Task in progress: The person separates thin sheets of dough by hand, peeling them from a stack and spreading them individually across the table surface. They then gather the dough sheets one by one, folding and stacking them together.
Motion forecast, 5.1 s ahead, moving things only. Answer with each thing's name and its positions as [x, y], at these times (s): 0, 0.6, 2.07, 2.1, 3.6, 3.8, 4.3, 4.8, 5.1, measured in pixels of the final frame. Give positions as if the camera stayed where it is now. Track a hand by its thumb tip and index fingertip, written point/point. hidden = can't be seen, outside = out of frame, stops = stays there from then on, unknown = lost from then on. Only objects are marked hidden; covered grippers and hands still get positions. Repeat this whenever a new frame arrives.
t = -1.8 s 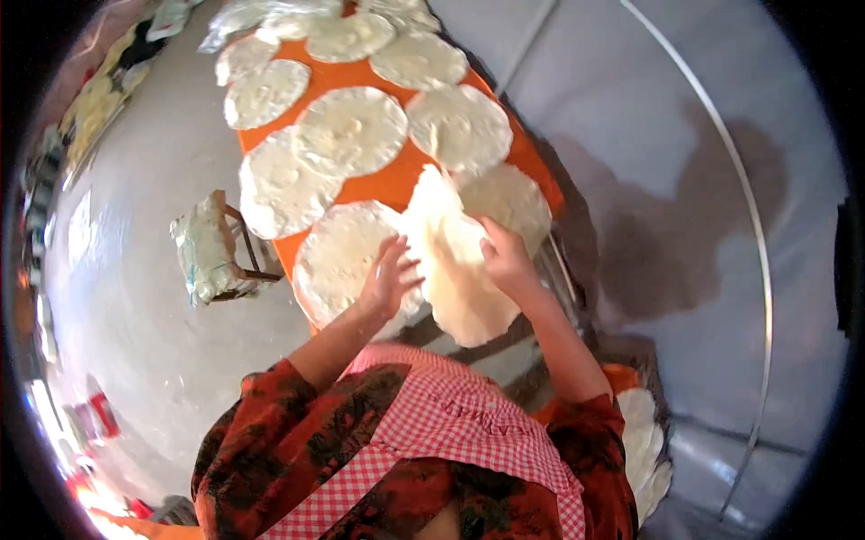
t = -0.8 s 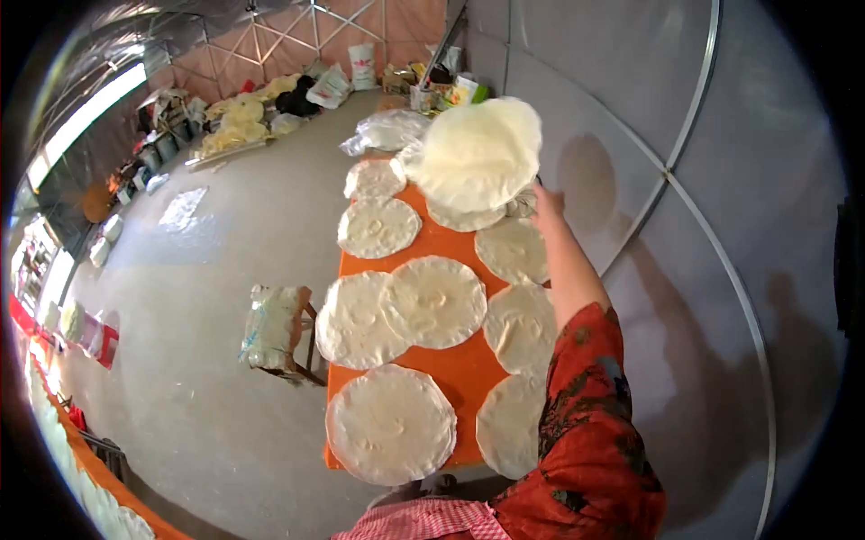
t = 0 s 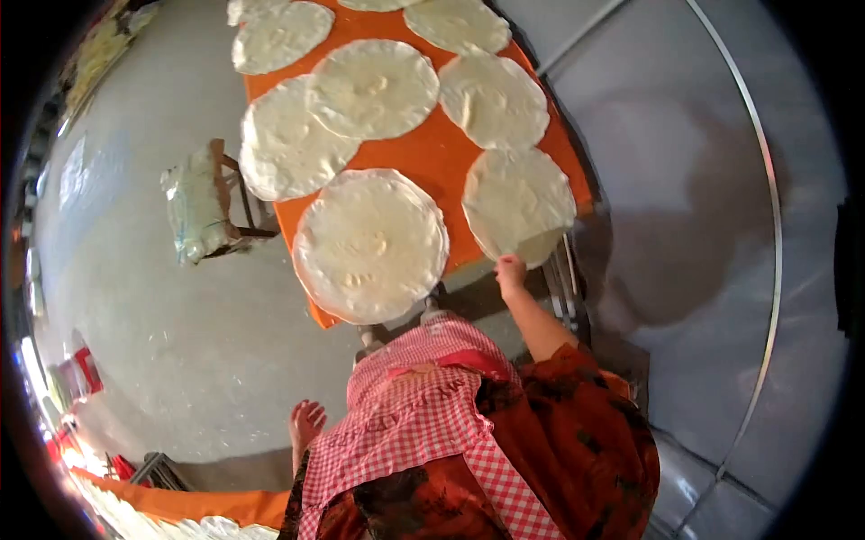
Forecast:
round thin dough sheet: [519, 205] [534, 199] [549, 124] [550, 119] [533, 190] [539, 190] [530, 193] stops
round thin dough sheet: [493, 100] [493, 100] [493, 100] [493, 100] [493, 100] [493, 100] [494, 96] [408, 178] [398, 191]
left hand: [301, 404]/[306, 400] [354, 381]/[354, 379] [390, 287]/[392, 280] [393, 288]/[395, 280] [467, 252]/[460, 244] [427, 304]/[422, 304] [427, 357]/[419, 359] [407, 218]/[397, 209] [393, 236]/[391, 224]
right hand: [500, 257]/[503, 257] [555, 241]/[551, 239] [567, 95]/[564, 93] [567, 95]/[563, 94] [587, 182]/[582, 168] [589, 184]/[594, 177] [527, 87]/[526, 83] [426, 225]/[423, 213] [406, 237]/[402, 213]

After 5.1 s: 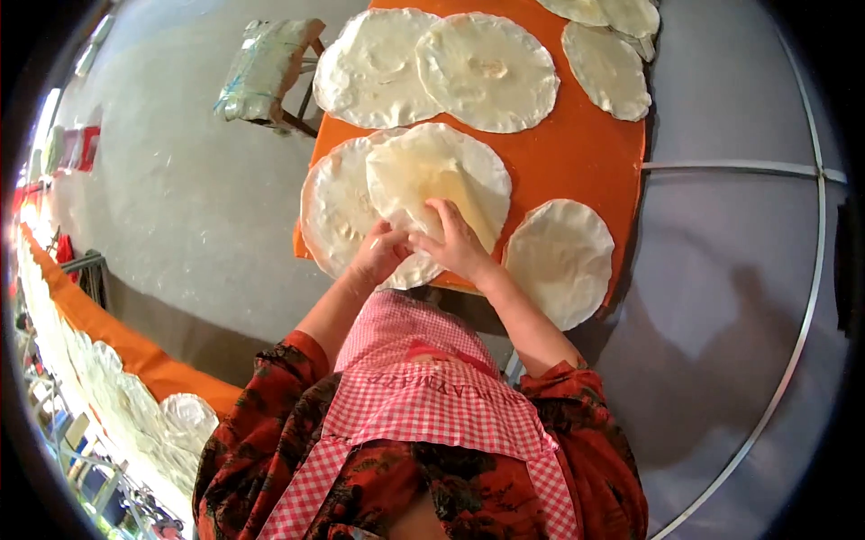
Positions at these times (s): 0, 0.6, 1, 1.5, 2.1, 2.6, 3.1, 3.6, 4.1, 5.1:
round thin dough sheet: [558, 262] [558, 262] [558, 262] [558, 262] [576, 274] [567, 232] [557, 254] stops
round thin dough sheet: [441, 186] [614, 182] [473, 230] [650, 173] [627, 178] [700, 194] [653, 151] [579, 170] stops
round thin dough sheet: [343, 211] [343, 211] [343, 211] [343, 211] [343, 211] [343, 211] [363, 200] [383, 210] [392, 203] [352, 245]
left hand: [405, 227]/[412, 213] [352, 258]/[358, 242] [457, 267]/[462, 259] [499, 279]/[485, 271] [555, 258]/[552, 253] [573, 306]/[582, 292] [403, 288]/[384, 281] [312, 262]/[338, 245] [348, 253]/[354, 249] [328, 271]/[344, 264]
right hand: [416, 237]/[429, 212] [637, 176]/[634, 175] [466, 288]/[473, 272] [689, 199]/[685, 173] [675, 200]/[671, 192] [751, 246]/[756, 227] [689, 233]/[691, 213] [359, 289]/[358, 252] [364, 242]/[365, 237] [362, 290]/[350, 273]

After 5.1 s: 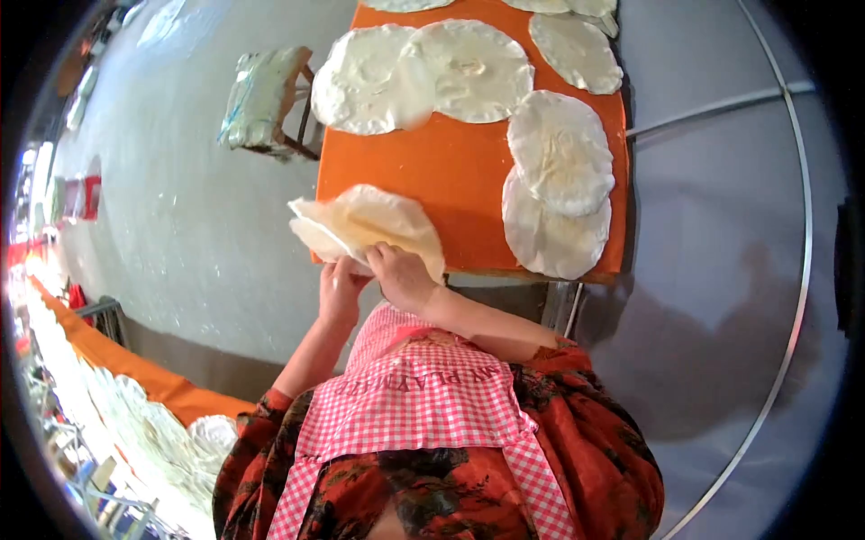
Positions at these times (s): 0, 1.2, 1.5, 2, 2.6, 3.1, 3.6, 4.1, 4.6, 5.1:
round thin dough sheet: [368, 232] [460, 162] stops
round thin dough sheet: [466, 70] [476, 68] [398, 92] [383, 122] [473, 106] [432, 107] [492, 145] [537, 190] stops
round thin dough sheet: [365, 80] [365, 80] [365, 80] [365, 80] [365, 80] [365, 80] [365, 80] [379, 69] [382, 67] [412, 73]
left hand: [350, 250]/[363, 245] [269, 172]/[275, 176] [296, 82]/[312, 86] [306, 87]/[323, 88] [291, 100]/[297, 103] [304, 42]/[315, 47] [316, 28]/[316, 31] [328, 36]/[341, 50] [332, 41]/[339, 46] [287, 61]/[291, 64]
right hand: [382, 268]/[369, 252] [442, 70]/[442, 68] [327, 80]/[332, 71] [305, 99]/[316, 96] [502, 52]/[512, 57] [327, 48]/[340, 47] [507, 64]/[525, 73] [320, 62]/[346, 46] [360, 45]/[366, 47] [547, 55]/[555, 66]

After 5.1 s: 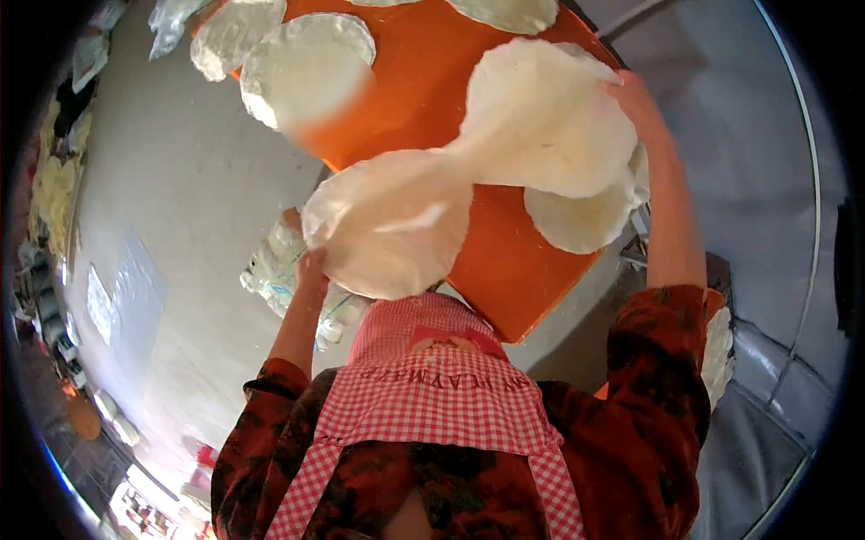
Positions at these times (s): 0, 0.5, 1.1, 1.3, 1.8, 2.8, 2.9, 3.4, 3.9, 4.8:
round thin dough sheet: [466, 162] [505, 156] [520, 201] [532, 190] [530, 174] stops
round thin dough sheet: [307, 72] [307, 72] [307, 72] [307, 72] [296, 59] [365, 51] [387, 43] [378, 36] [620, 1] [477, 54]
left hand: [319, 252]/[318, 248] [381, 263]/[391, 252] [384, 247]/[391, 246] [329, 234]/[333, 236] [263, 100]/[270, 103] [271, 82]/[278, 86] [260, 95]/[266, 97] [318, 30]/[337, 33] [389, 58]/[386, 51] [371, 72]/[385, 47]
right hand: [606, 85]/[608, 84] [476, 215]/[476, 199] [587, 167]/[590, 148] [506, 146]/[509, 139] [341, 28]/[348, 28] [449, 11]/[451, 18] [523, 2]/[524, 9] [342, 62]/[356, 46] [659, 52]/[656, 34] [525, 125]/[511, 98]

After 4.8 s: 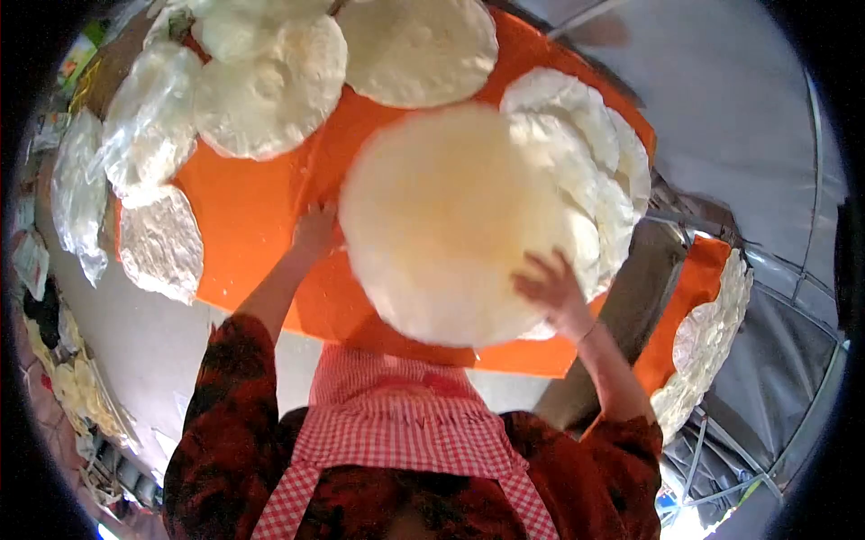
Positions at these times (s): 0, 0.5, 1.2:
round thin dough sheet: [457, 225] [417, 267] [417, 267]
round thin dough sheet: [415, 49] [412, 38] [299, 195]
left hand: [332, 238]/[328, 202] [321, 245]/[311, 208] [241, 227]/[256, 205]
right hand: [539, 306]/[518, 286] [460, 78]/[465, 83] [258, 251]/[262, 221]

